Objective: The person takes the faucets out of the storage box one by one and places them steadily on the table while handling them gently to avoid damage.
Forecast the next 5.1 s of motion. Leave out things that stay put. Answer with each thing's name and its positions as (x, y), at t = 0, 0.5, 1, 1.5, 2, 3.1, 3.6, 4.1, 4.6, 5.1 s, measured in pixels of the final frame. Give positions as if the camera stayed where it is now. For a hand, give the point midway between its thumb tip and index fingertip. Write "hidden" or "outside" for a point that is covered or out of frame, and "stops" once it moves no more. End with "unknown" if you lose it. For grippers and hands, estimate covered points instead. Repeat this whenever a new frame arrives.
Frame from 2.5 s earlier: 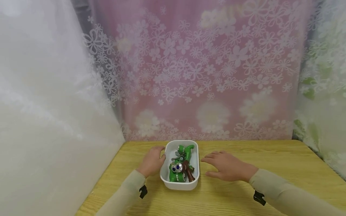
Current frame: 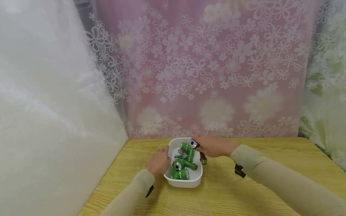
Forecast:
brown faucet: (200, 151) (214, 154) (217, 160) (217, 161) (216, 162) (212, 161) stops
right hand: (196, 145) (210, 148) (214, 156) (212, 157) (212, 159) (210, 158) (210, 158) (210, 154) (204, 147) (194, 145)

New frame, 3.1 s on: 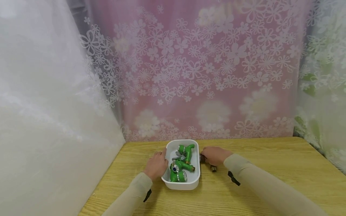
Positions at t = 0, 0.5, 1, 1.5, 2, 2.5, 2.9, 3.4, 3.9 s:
right hand: (208, 160) (208, 159) (207, 155) (201, 148) (191, 147) (183, 148) (184, 148) (185, 150) (186, 151)

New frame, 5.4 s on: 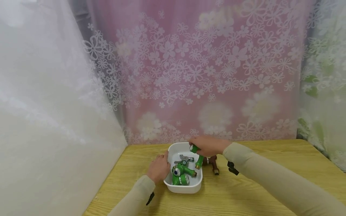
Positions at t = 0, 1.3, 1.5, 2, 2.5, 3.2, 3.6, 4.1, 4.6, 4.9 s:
green faucet: (199, 154) (230, 163) (230, 164) (228, 165) (229, 165) (229, 164) (229, 164) (226, 162) stops
right hand: (196, 149) (225, 159) (223, 160) (223, 160) (227, 162) (226, 160) (226, 160) (220, 156) (206, 152) (196, 152)

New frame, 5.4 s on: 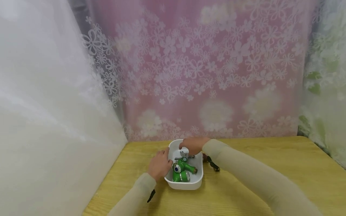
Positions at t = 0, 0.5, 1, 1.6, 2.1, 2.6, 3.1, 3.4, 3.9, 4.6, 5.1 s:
silver metal faucet: (185, 157) (185, 157) (184, 158) (185, 159) (184, 157) (189, 154) (205, 152) (216, 153) (233, 155) (246, 160) (246, 162)
right hand: (188, 153) (188, 157) (189, 160) (190, 160) (190, 159) (195, 157) (210, 156) (222, 155) (238, 159) (248, 162) (248, 164)

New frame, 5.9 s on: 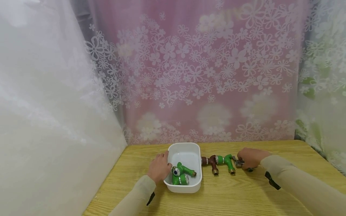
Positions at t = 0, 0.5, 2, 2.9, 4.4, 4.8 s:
right hand: (244, 165) (243, 165) (191, 162) (184, 170) (183, 169) (183, 165)

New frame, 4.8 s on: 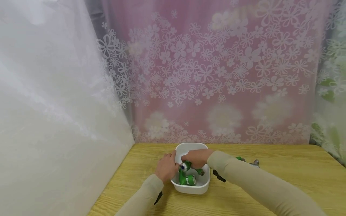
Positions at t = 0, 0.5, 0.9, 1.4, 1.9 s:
green faucet: (190, 166) (195, 159) (203, 156) (223, 154) (239, 156)
right hand: (191, 166) (196, 159) (204, 157) (222, 155) (239, 154)

